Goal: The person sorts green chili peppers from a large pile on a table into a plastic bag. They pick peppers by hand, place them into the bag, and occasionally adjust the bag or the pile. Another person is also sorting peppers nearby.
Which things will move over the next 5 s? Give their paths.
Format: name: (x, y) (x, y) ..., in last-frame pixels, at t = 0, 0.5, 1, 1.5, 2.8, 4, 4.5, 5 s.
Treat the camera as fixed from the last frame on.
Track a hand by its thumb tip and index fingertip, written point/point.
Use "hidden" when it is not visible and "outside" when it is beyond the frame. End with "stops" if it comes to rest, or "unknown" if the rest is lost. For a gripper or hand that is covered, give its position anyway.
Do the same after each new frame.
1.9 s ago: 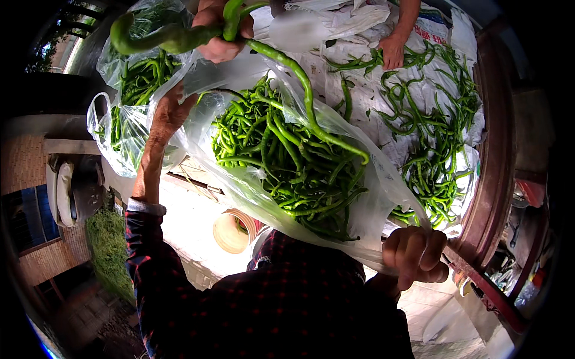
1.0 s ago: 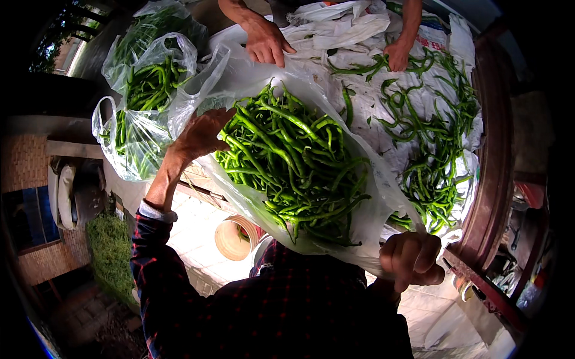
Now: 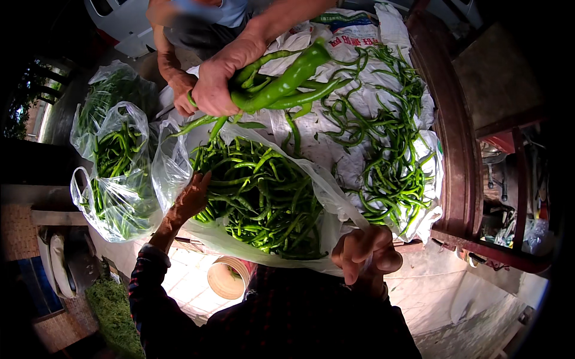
large clear plastic bag of peppers: (252, 196) (247, 201) (249, 207) (262, 190) (248, 181) (250, 194) (264, 193) (270, 191)
green chili pepper: hidden hidden hidden (391, 128) (344, 108) (261, 210) hidden hidden
left hand: (208, 198)/(208, 173) (185, 233)/(170, 192) (203, 227)/(198, 188) (326, 287)/(321, 256) (316, 284)/(316, 262) (326, 286)/(329, 278) (331, 288)/(338, 274) (327, 289)/(335, 275)
right hand: (386, 263)/(356, 258) (371, 271)/(342, 266) (364, 275)/(333, 265) (335, 271)/(313, 267) (345, 122)/(344, 120) (262, 215)/(251, 195) (363, 192)/(365, 186) (339, 151)/(339, 141)

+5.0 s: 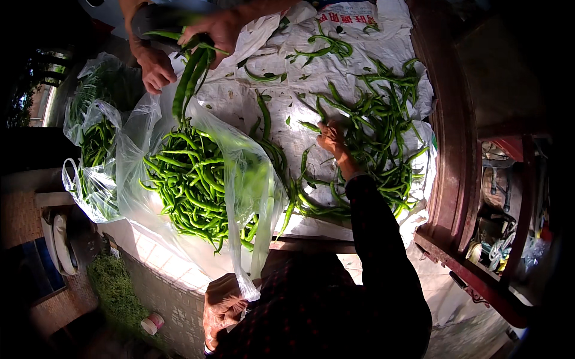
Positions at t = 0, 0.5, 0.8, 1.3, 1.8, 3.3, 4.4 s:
large clear plastic bag of peppers: (199, 187) (180, 191) (184, 192) (195, 194) (203, 183) (170, 204) (186, 202)
pair of long green chili peppers: (336, 99) (332, 106) (231, 126) hidden hidden hidden hidden
three long green chili peppers: (298, 199) (298, 199) (298, 199) (296, 198) (302, 187) (151, 171) hidden
left hand: (253, 290)/(258, 279) (258, 294)/(261, 284) (261, 289)/(264, 279) (234, 296)/(235, 282) (224, 294)/(224, 278) (242, 303)/(249, 289) (248, 306)/(246, 298)
right hand: (319, 136)/(320, 126) (334, 130)/(335, 117) (253, 167)/(241, 136) (296, 204)/(307, 188) (300, 201)/(304, 196) (221, 163)/(225, 141) (156, 179)/(156, 168)

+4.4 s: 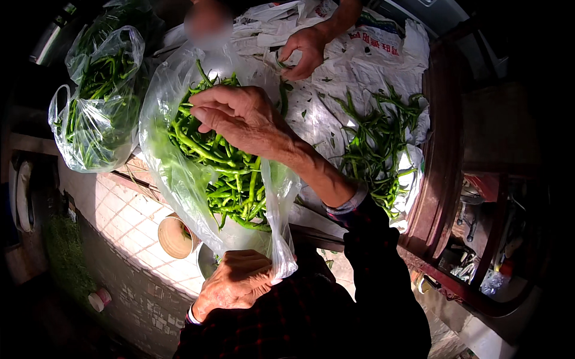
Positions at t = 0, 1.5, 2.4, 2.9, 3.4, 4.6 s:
large clear plastic bag of peppers: (218, 157) (205, 159) (202, 156) (200, 155) (207, 147) (206, 153)
small handful of green chili peppers: hidden (292, 140) (368, 135) (207, 126) (219, 153) hidden
left hand: (270, 282)/(271, 273) (94, 288)/(87, 268) (249, 292)/(252, 266) (252, 296)/(269, 267) (198, 255)/(194, 213) (296, 284)/(300, 266)
right hand: (202, 118)/(202, 108) (286, 150)/(292, 149) (373, 173)/(363, 160) (188, 120)/(176, 98) (215, 172)/(225, 172) (362, 223)/(368, 227)

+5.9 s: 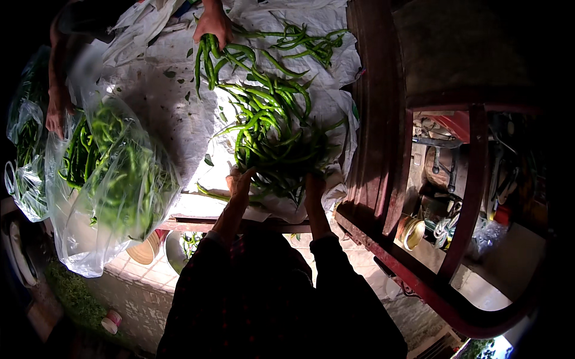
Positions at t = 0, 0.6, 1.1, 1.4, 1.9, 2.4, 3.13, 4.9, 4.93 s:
large bunch of green chili peppers: (279, 144) (273, 139) (273, 143) (269, 140) (263, 135) (249, 139) (262, 113) (75, 159) (72, 162)
left hand: (253, 168)/(250, 169) (240, 169)/(238, 173) (244, 177)/(245, 178) (254, 166)/(252, 166) (264, 155)/(264, 152) (251, 151)/(262, 150) (234, 79)/(248, 78) (50, 163)/(58, 154) (49, 165)/(58, 159)
right hand: (311, 169)/(310, 172) (279, 163)/(282, 159) (340, 135)/(341, 139) (316, 137)/(324, 142) (306, 137)/(318, 133) (305, 140)/(301, 139) (333, 79)/(325, 78) (66, 148)/(75, 146) (65, 152)/(75, 151)

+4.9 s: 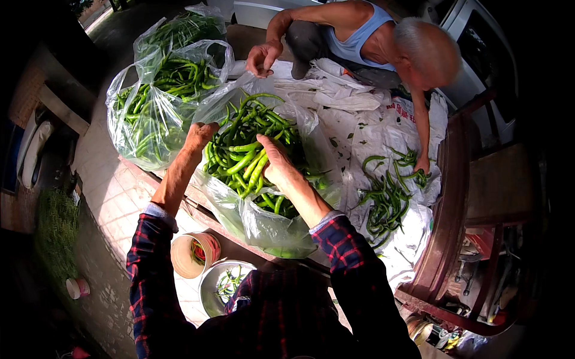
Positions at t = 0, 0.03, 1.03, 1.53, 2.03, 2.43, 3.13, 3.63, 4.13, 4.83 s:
large clear plastic bag of peppers: (265, 171) (265, 171) (276, 167) (275, 164) (288, 174) (289, 173) (288, 170) (286, 174) stops
left hand: (216, 126)/(216, 126) (217, 128)/(216, 130) (262, 194)/(255, 174) (289, 197)/(301, 185) (317, 186)/(311, 181) (277, 149)/(280, 142) (264, 222)/(291, 195) (261, 206)/(297, 207) (280, 190)/(308, 171) (247, 168)/(245, 173)
right hand: (262, 135)/(258, 139) (259, 137)/(257, 144) (334, 225)/(336, 228) (360, 210)/(363, 208) (385, 206)/(382, 204) (393, 207)/(389, 204) (393, 203)/(388, 200) (387, 207)/(385, 202) (387, 209)/(384, 205) (385, 211)/(382, 208)

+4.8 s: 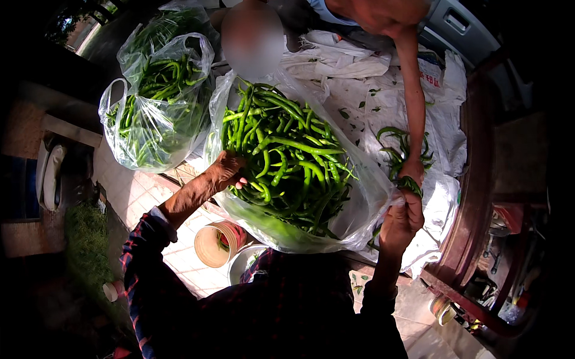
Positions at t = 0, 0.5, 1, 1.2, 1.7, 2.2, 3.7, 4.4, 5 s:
few thin green chili peppers: hidden hidden hidden hidden hidden (396, 165) (392, 210) (380, 204) (397, 183)
left hand: (248, 159)/(248, 163) (243, 167)/(242, 167) (277, 195)/(274, 210) (280, 178)/(267, 178) (279, 190)/(272, 177) (258, 166)/(257, 164) (268, 252)/(265, 232) (303, 258)/(306, 240) (289, 272)/(288, 258)
right hand: (399, 200)/(395, 195) (389, 203)/(386, 197) (383, 205)/(381, 199) (381, 205)/(380, 199) (381, 208)/(378, 202) (416, 208)/(411, 201) (393, 213)/(397, 217) (376, 216)/(382, 215) (404, 188)/(406, 184)

